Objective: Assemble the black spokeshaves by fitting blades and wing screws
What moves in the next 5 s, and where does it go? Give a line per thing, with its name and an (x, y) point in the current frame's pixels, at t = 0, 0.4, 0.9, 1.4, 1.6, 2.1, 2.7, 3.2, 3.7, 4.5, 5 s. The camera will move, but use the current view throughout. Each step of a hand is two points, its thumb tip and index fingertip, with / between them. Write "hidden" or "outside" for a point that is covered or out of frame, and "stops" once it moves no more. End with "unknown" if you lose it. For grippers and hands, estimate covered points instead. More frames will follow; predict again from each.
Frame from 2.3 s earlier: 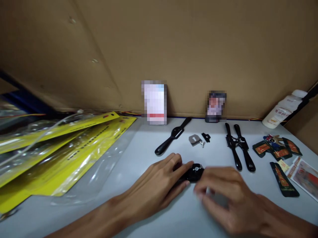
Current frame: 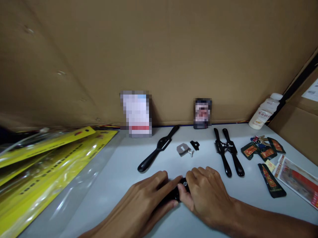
black spokeshave body: (179, 190) (179, 190) (180, 193) (180, 195) (181, 194) (180, 194) (182, 194) (182, 196) (181, 196) (183, 196) (180, 195)
left hand: (176, 196)/(187, 179) (177, 196)/(187, 178) (177, 200)/(186, 180) (178, 201)/(187, 178) (180, 200)/(188, 178) (178, 200)/(188, 177) (178, 199)/(187, 180) (177, 198)/(186, 182) (177, 200)/(183, 188) stops
right hand: (181, 184)/(186, 184) (180, 185)/(185, 184) (179, 188)/(186, 187) (176, 191)/(184, 186) (176, 190)/(184, 187) (177, 189)/(186, 186) (182, 188)/(187, 185) (195, 193)/(182, 192) (192, 189)/(182, 195) (196, 188)/(183, 195) (187, 191)/(185, 195)

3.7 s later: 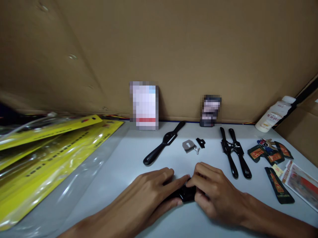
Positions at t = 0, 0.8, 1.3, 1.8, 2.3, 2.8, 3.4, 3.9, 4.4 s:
black spokeshave body: (187, 193) (189, 193) (185, 192) (186, 192) (186, 190) (188, 189) (188, 189) (188, 191) (190, 186)
left hand: (183, 197)/(188, 186) (184, 196)/(191, 183) (184, 197)/(189, 184) (184, 197)/(188, 186) (184, 198)/(188, 179) (183, 196)/(187, 181) (186, 196)/(181, 192) (186, 195)/(180, 193) (184, 193)/(184, 184)
right hand: (198, 187)/(188, 192) (202, 186)/(189, 193) (193, 189)/(190, 192) (192, 189)/(190, 190) (196, 186)/(189, 191) (191, 183)/(192, 184) (189, 183)/(196, 188) (191, 180)/(196, 189) (189, 180)/(201, 184)

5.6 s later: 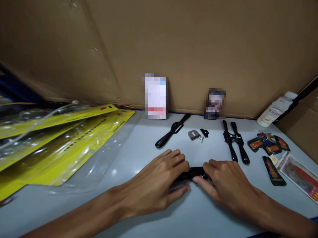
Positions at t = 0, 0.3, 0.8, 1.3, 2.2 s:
black spokeshave body: (195, 174) (196, 169) (196, 166) (197, 165) (192, 161)
left hand: (186, 182)/(187, 177) (186, 185)/(180, 188) (184, 180)/(179, 188) (189, 182)/(184, 190) (184, 171)/(175, 183)
right hand: (196, 178)/(204, 177) (198, 174)/(202, 175) (199, 171)/(207, 179) (201, 170)/(205, 177) (202, 170)/(196, 171)

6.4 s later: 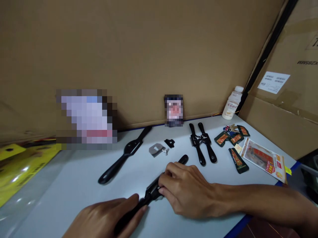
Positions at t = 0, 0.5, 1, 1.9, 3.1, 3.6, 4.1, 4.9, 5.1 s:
black spokeshave body: (154, 190) (156, 189) (153, 187) (155, 188) (156, 190) (156, 188) (155, 188) (160, 188) (161, 188)
silver wing screw: hidden (164, 189) (155, 188) hidden (160, 187) (161, 188) (161, 186) (184, 145) (183, 146)
right hand: (163, 191)/(161, 189) (158, 192)/(164, 186) (158, 191)/(151, 187) (155, 194)/(158, 198) (160, 192)/(152, 186) (156, 193)/(157, 189) (159, 189)/(157, 189) (185, 146)/(182, 146) (187, 146)/(182, 149)

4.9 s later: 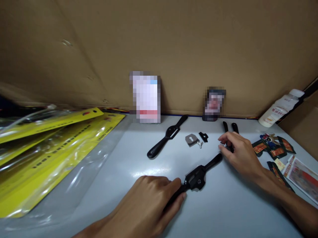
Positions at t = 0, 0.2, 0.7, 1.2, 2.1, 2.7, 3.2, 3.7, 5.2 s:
black spokeshave body: (195, 178) (195, 179) (192, 180) (191, 177) (193, 175) (193, 174) (171, 135) (174, 136) (215, 131)
grey steel blade: hidden hidden hidden (192, 179) (199, 183) (203, 204) (199, 192) (199, 191) (210, 188)
black cap plate: (198, 182) (198, 182) (195, 185) (194, 186) (196, 197) (197, 226) (202, 211) (202, 209) (210, 202)
left hand: (181, 191)/(174, 204) (180, 190)/(173, 202) (182, 190)/(172, 203) (181, 189)/(166, 203) (182, 186)/(165, 199) (183, 182)/(163, 197) (164, 146)/(147, 160) (166, 147)/(149, 160) (152, 142)/(161, 134)
right hand: (222, 145)/(219, 144) (220, 145)/(215, 147) (211, 190)/(194, 180) (206, 189)/(195, 185) (205, 211)/(193, 195) (201, 220)/(198, 227) (194, 212)/(193, 213) (195, 210)/(193, 211) (225, 156)/(231, 172)

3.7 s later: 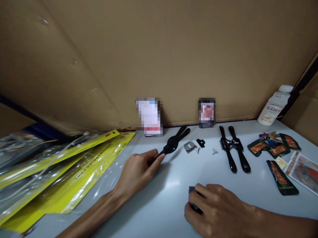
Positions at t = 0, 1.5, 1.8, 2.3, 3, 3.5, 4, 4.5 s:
black spokeshave body: (171, 145) (198, 136) (174, 160) (161, 138) (174, 141) (174, 142) stops
grey steel blade: (192, 192) (195, 185) (194, 185) (193, 183) (192, 182) (195, 181) stops
black cap plate: (195, 208) (195, 198) (194, 195) (193, 191) stops
left hand: (165, 155)/(151, 167) (147, 151)/(153, 144) (184, 183)/(187, 192) (161, 149)/(156, 164) (173, 155)/(168, 150) (173, 158)/(169, 152) (175, 149)/(184, 140) (181, 152)/(185, 141)
right hand: (191, 210)/(190, 212) (205, 156)/(216, 171) (173, 198)/(178, 205) (178, 198)/(188, 195) (188, 198)/(193, 200) (189, 200)/(193, 203) (187, 202)/(192, 202) (187, 203)/(192, 203)

